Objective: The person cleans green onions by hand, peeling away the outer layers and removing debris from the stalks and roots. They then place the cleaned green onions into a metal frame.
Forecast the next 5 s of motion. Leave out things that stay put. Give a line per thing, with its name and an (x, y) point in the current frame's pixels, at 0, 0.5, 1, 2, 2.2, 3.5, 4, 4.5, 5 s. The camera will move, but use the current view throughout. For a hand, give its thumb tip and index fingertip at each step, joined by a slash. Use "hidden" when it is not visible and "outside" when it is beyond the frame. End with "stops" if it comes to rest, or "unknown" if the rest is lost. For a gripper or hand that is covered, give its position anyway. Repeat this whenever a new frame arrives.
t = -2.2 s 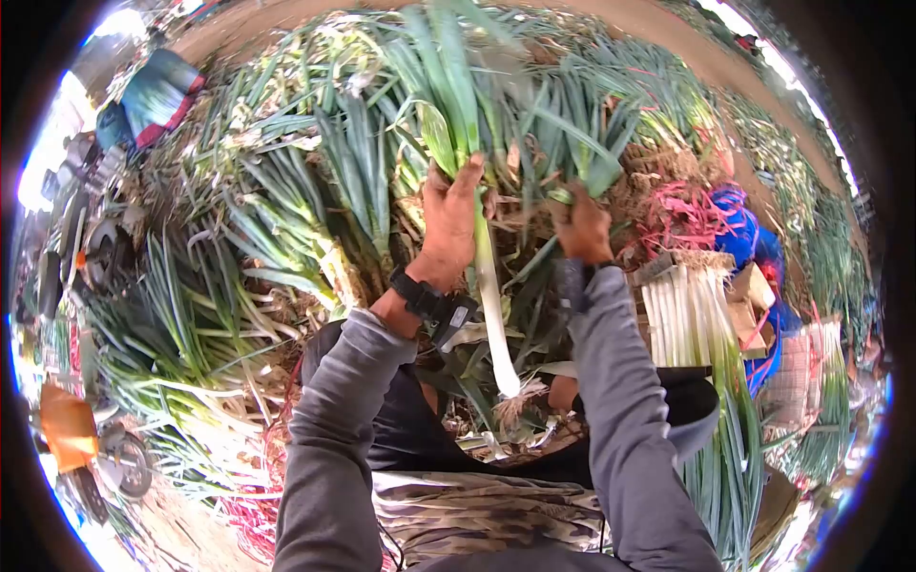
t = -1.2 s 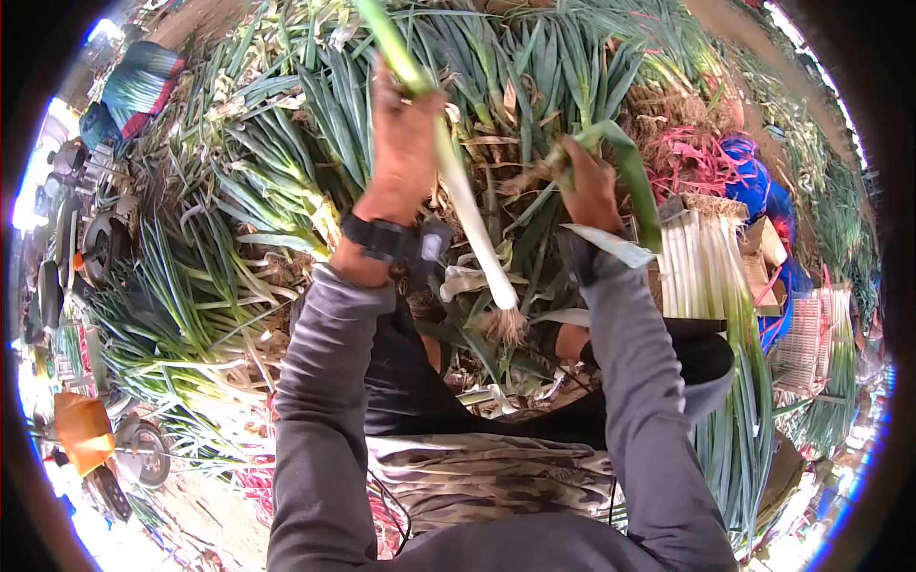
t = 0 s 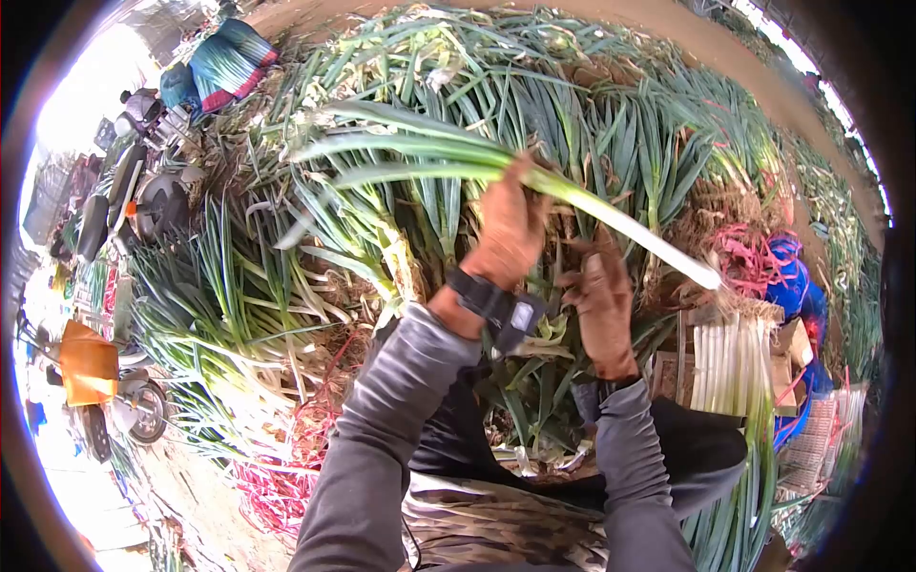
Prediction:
green onion: (527, 174) (850, 291) (773, 449) (744, 442) (741, 439) (718, 447) (720, 447) (718, 448) (736, 448)
left hand: (527, 151)/(531, 160) (650, 244)/(651, 248) (664, 285)/(656, 286) (749, 345)/(738, 349) (749, 343)/(737, 346) (740, 341)/(734, 339) stops
right hand: (589, 267)/(586, 240) (844, 283)/(845, 279) (770, 469)/(781, 460) (730, 466)/(743, 460) (729, 460)/(742, 454) (680, 562)/(690, 535) outside (666, 563)/(712, 550) outside/(718, 570)

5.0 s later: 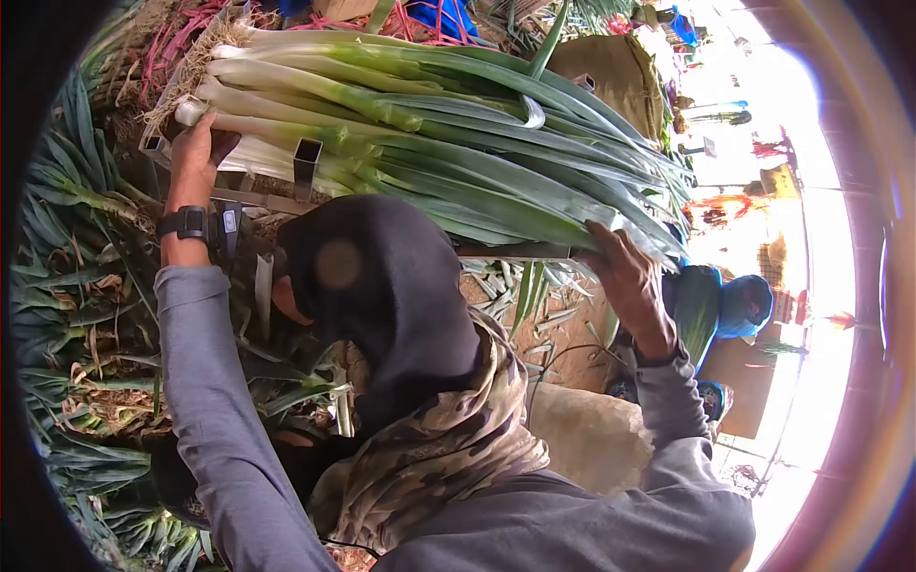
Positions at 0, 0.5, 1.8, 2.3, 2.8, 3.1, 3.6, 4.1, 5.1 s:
green onion: (365, 149) (356, 153) (331, 131) (347, 129) (332, 148) (333, 153) (333, 153) hidden hidden
left hand: (215, 106)/(221, 110) (214, 107)/(223, 109) (200, 139)/(200, 120) (195, 140)/(203, 118) (190, 170)/(185, 143) (199, 154)/(206, 124) (107, 255)/(78, 225) unknown
right hand: (580, 260)/(588, 226) (540, 255)/(539, 231) (352, 152)/(365, 126) (358, 147)/(372, 119) (347, 175)/(355, 142) (343, 180)/(350, 151) (367, 164)/(362, 139) unknown

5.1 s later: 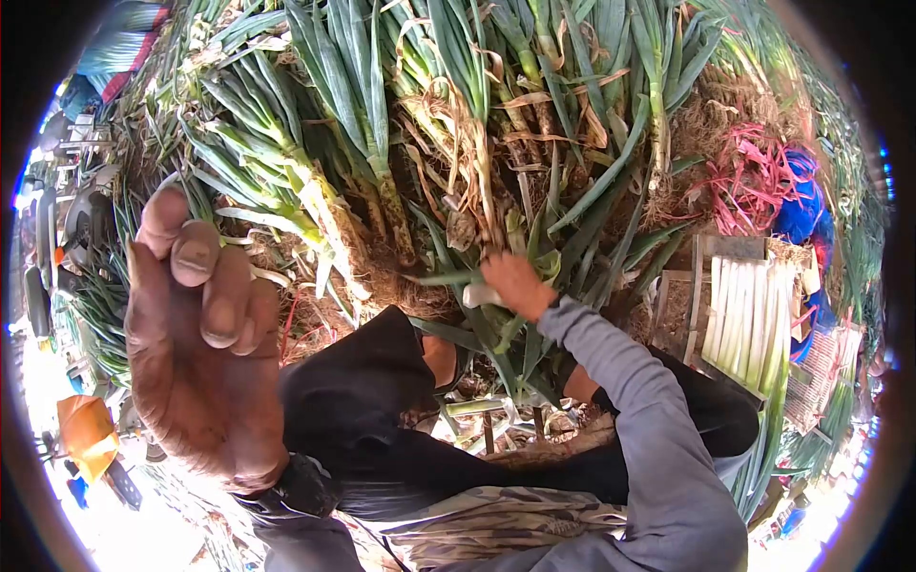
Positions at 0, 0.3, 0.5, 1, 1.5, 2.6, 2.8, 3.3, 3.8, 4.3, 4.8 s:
green onion: (479, 126) (468, 177) (475, 187) (710, 481) (719, 447) (556, 162) (584, 174) (452, 106) (520, 159) (500, 155) (332, 92)
left hand: (141, 251)/(177, 190) (151, 248)/(194, 185) (162, 233)/(228, 147) (361, 83)/(383, 72) (655, 127)/(629, 119) (625, 69)/(613, 29) (674, 100)/(652, 56) outside outside/(589, 7) outside/(510, 25) (212, 22)/outside
right hand: (492, 281)/(493, 274) (480, 236)/(502, 226) (477, 226)/(500, 223) (601, 256)/(581, 245) (595, 395)/(583, 370) (596, 295)/(604, 246) (595, 249)/(612, 190) (609, 377)/(612, 340) (597, 329)/(576, 270) (590, 273)/(565, 247) (556, 358)/(560, 346)

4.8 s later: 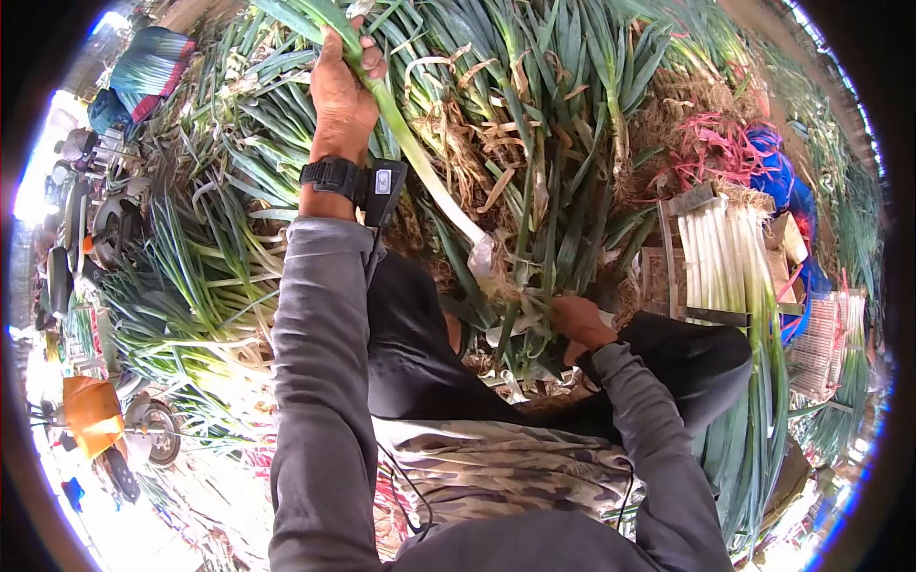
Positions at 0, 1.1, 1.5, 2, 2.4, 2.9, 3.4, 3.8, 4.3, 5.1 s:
green onion: (375, 86) (327, 101) (400, 44) (500, 76) (507, 77) (472, 75) (370, 69) (315, 101) (461, 49) (358, 70)
left hand: (323, 32)/(364, 20) (278, 77)/(298, 78) (385, 12)/(391, 8) (504, 34)/(483, 1) (496, 19)/(503, 15) (433, 7)/(449, 15) (320, 18)/(337, 23) (268, 70)/(288, 71) (442, 17)/(466, 15) (307, 35)/(331, 27)
right hand: (546, 308)/(549, 299) (606, 277)/(590, 274) (525, 210)/(526, 190) (524, 133)/(524, 120) (544, 137)/(537, 134) (593, 210)/(599, 196) (625, 287)/(623, 279) (790, 298)/(778, 267) (543, 92)/(548, 80) (558, 225)/(551, 203)

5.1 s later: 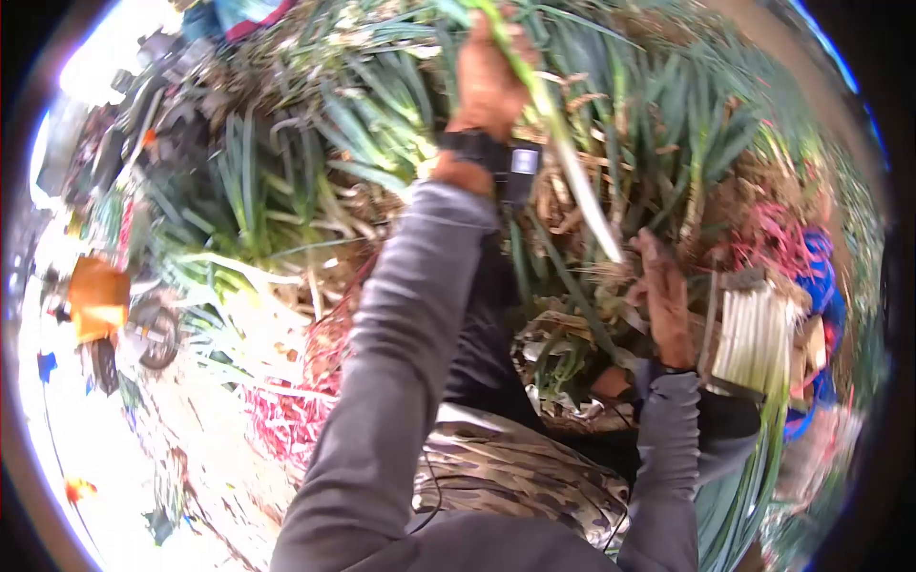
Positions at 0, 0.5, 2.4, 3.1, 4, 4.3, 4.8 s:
green onion: (522, 64) (305, 128) hidden hidden hidden hidden hidden
green onion: hidden hidden (682, 153) (637, 126) (551, 87) (579, 88) (608, 87)
left hand: (487, 14)/(512, 17) (303, 109)/(286, 103) (312, 266)/(314, 264) (634, 50)/(630, 58) (542, 17)/(559, 27) (554, 19)/(577, 22) (612, 38)/(613, 28)
right hand: (644, 262)/(639, 242) (614, 300)/(610, 295) (678, 227)/(678, 203) (649, 283)/(674, 269) (565, 356)/(566, 351) (640, 197)/(650, 177) (640, 165)/(644, 160)

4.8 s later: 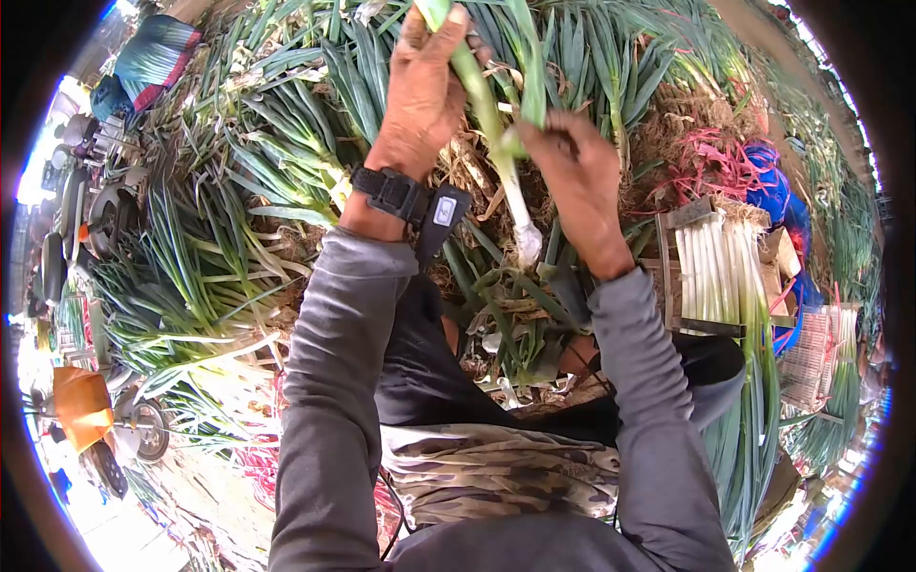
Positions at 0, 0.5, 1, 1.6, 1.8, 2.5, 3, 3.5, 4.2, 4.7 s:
green onion: (465, 64) (403, 76) (373, 59) (392, 85) (388, 81) (380, 96) (398, 56) (470, 53) (484, 72) (418, 68)
left hand: (453, 10)/outside (382, 21)/(376, 9) (338, 30)/(360, 27) (356, 44)/(365, 47) (348, 36)/(342, 43) (348, 56)/(356, 64) (380, 35)/(352, 38) (468, 30)/(433, 13) (484, 30)/(479, 27) (368, 20)/(408, 15)
right hand: (524, 137)/(529, 130) (534, 294)/(538, 288) (508, 238)/(503, 219) (583, 337)/(582, 320) (568, 305)/(573, 284) (522, 294)/(514, 305) (615, 320)/(596, 298) (494, 106)/(508, 65) (541, 139)/(538, 126) (547, 270)/(549, 253)

